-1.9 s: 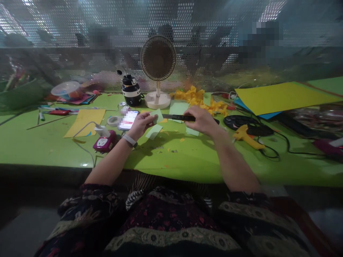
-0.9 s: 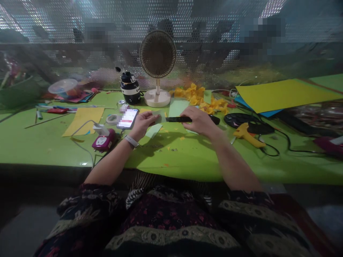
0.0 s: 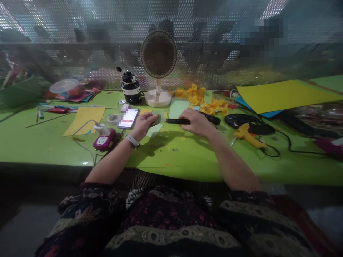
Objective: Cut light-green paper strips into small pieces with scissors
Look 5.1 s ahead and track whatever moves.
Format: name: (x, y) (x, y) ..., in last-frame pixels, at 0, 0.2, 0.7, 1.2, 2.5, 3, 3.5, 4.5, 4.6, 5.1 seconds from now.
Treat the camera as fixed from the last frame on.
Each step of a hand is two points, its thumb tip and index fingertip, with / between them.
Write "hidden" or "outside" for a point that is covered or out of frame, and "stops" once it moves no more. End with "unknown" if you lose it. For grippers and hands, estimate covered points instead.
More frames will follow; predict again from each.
yellow and black utility knife: (182, 121) (182, 122) (169, 145) stops
small light-green paper piece: (160, 117) (160, 117) (164, 123) (186, 123) hidden hidden hidden hidden hidden hidden
small light-green paper piece: (154, 130) (154, 130) (154, 130) (154, 130) (157, 128) (155, 119) (163, 122) (169, 122) stops
left hand: (160, 115)/(155, 117) (161, 116)/(155, 118) (165, 121)/(160, 120) (166, 124)/(163, 122) (157, 132)/(156, 126) (160, 126)/(157, 124) (164, 121)/(162, 121) (172, 126)/(171, 124) stops
right hand: (183, 124)/(180, 122) (182, 125)/(179, 122) (172, 146)/(171, 142) (183, 120)/(188, 122) (162, 131)/(164, 127) (163, 126)/(165, 124) (169, 131)/(162, 131) (169, 121)/(175, 122) stops

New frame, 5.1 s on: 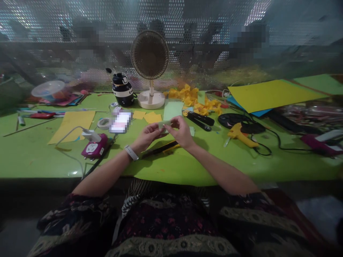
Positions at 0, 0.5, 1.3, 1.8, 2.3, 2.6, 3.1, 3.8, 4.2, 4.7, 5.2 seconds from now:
yellow and black utility knife: (163, 148) (163, 148) (163, 148) (163, 148) (163, 148) (163, 148) (163, 148) (165, 148) (166, 145) (181, 114) (179, 117)
small light-green paper piece: (163, 126) (164, 126) (163, 128) (162, 127) (159, 128) (164, 124) (165, 125) (156, 119) (150, 113) (148, 112) (150, 114)
left hand: (166, 129)/(166, 128) (165, 129)/(165, 125) (167, 135)/(165, 136) (164, 133)/(163, 135) (166, 136)/(163, 137) (162, 132)/(159, 135) (164, 130)/(159, 131) (156, 122)/(153, 123) (152, 117)/(149, 118) (147, 113)/(147, 116) (148, 115)/(148, 118)
right hand: (162, 124)/(170, 122) (167, 120)/(170, 123) (165, 122)/(169, 126) (160, 129)/(167, 133) (162, 130)/(168, 135) (165, 123)/(172, 130) (160, 132)/(167, 134) (165, 150)/(163, 143) (165, 150)/(165, 145) (181, 119)/(176, 112) (181, 120)/(176, 114)

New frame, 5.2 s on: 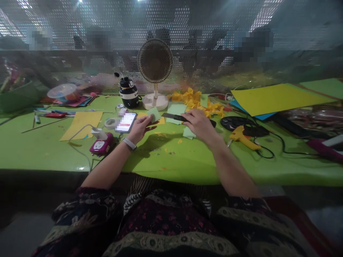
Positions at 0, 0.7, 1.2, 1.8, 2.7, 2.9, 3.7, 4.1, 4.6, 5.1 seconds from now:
yellow and black utility knife: (182, 119) (182, 118) (182, 119) (181, 120) (178, 124) (177, 126) (167, 149) stops
small light-green paper piece: (154, 114) (154, 114) (154, 114) (154, 115) (157, 119) (158, 120) (160, 122) (174, 128) hidden hidden
left hand: (153, 116)/(152, 119) (153, 116)/(152, 119) (153, 116)/(153, 119) (154, 116)/(153, 120) (157, 119)/(156, 122) (158, 120)/(156, 123) (162, 122)/(157, 127) (169, 128)/(166, 134) stops
right hand: (184, 121)/(179, 115) (183, 122)/(179, 116) (184, 122)/(179, 116) (183, 123)/(177, 117) (179, 126)/(174, 122) (179, 127)/(172, 123) (165, 143)/(166, 142) (173, 125)/(178, 126) (187, 121)/(189, 121) (175, 123)/(177, 122)

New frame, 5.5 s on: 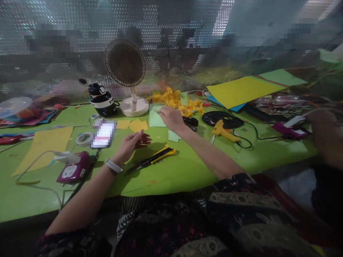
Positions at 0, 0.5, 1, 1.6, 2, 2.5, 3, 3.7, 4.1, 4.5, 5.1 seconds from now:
light-green paper strip: (158, 111) (146, 134) (147, 141) (145, 138) (145, 139) (152, 137) (157, 133) (155, 130) (148, 126) (147, 126) (145, 129)
left hand: (144, 130)/(148, 136) (144, 130)/(148, 134) (154, 141)/(155, 138) (155, 141)/(153, 144) (156, 142)/(153, 145) (158, 147)/(159, 145) (159, 146)/(160, 151) (155, 143)/(157, 148) (152, 140)/(151, 145) (152, 140)/(150, 143) (153, 144)/(153, 145)
right hand: (158, 115)/(157, 119) (144, 146)/(147, 147) (150, 136)/(150, 129) (149, 136)/(143, 131) (149, 135)/(143, 133) (154, 128)/(152, 130) (163, 114)/(161, 118) (150, 132)/(160, 136) (148, 142)/(159, 142) (154, 143)/(158, 143) (154, 143)/(157, 145)

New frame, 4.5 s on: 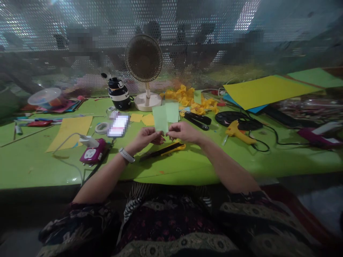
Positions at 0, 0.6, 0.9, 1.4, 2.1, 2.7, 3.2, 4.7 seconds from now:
yellow and black utility knife: (163, 151) (163, 151) (163, 151) (163, 151) (163, 151) (163, 151) (163, 151) (176, 123)
light-green paper strip: (160, 120) (158, 122) (156, 125) (161, 119) (158, 123) (159, 132) (149, 121) (142, 118)
left hand: (164, 133)/(161, 137) (165, 138)/(164, 138) (165, 139)/(165, 141) (162, 137)/(160, 139) (161, 132)/(157, 135) (158, 126)/(155, 132) (151, 121)/(148, 125) (143, 117)/(142, 120)
right hand: (166, 136)/(169, 137) (166, 136)/(169, 139) (166, 136)/(168, 138) (169, 133)/(172, 134) (163, 140)/(167, 139) (164, 140)/(166, 141) (165, 156)/(165, 149) (178, 125)/(180, 122)

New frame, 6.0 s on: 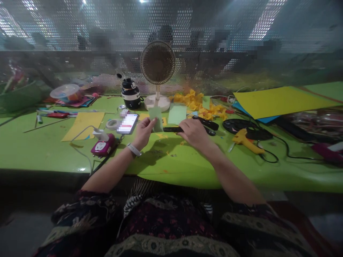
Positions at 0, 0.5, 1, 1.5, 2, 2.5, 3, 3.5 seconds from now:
right hand: (178, 133)/(179, 128) (177, 134)/(177, 131) (178, 132)/(174, 129) (179, 132)/(174, 128) (181, 130)/(175, 126) (179, 132)/(173, 128) (178, 133)/(172, 130) (177, 135)/(171, 132)

